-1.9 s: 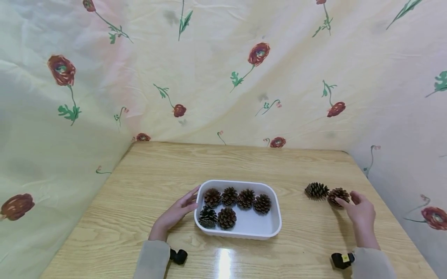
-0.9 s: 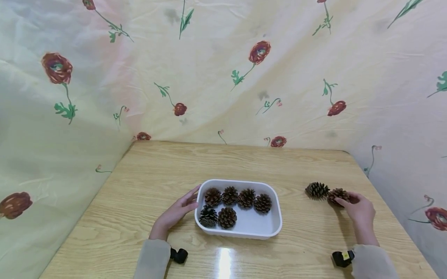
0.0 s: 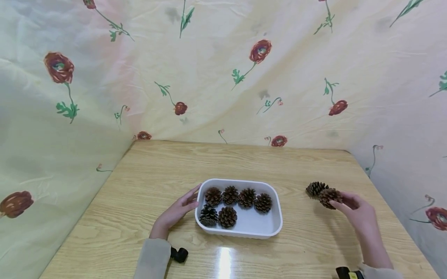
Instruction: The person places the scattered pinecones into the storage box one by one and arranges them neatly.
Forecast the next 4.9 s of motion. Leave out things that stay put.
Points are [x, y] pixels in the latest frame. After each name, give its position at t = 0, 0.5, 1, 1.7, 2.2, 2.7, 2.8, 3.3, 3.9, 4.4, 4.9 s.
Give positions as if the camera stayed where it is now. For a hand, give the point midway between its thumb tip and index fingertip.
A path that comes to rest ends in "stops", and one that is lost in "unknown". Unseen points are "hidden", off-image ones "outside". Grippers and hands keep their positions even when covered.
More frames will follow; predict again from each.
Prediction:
round brown pinecone: [330, 198] [300, 205] [267, 207] [248, 213] [244, 215] stops
right hand: [341, 197] [311, 203] [278, 206] [256, 211] [252, 215] [251, 218] [251, 218] [252, 217] [254, 217] [257, 215] [265, 213]

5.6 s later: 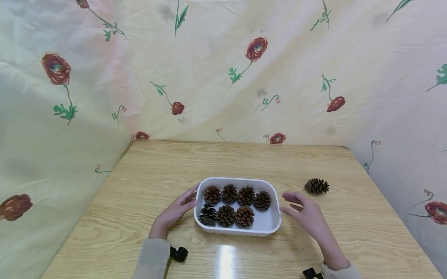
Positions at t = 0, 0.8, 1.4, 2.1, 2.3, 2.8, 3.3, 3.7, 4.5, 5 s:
right hand: [289, 201] [330, 190] [336, 187] [330, 185] [330, 185] [331, 186] stops

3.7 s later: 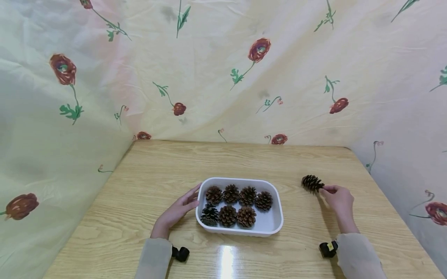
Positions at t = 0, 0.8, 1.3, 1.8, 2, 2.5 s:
long dark pinecone: [312, 184] [311, 184] [311, 190] [297, 196] [287, 200] [269, 217]
right hand: [330, 190] [330, 188] [330, 190] [316, 193] [304, 195] [283, 210]

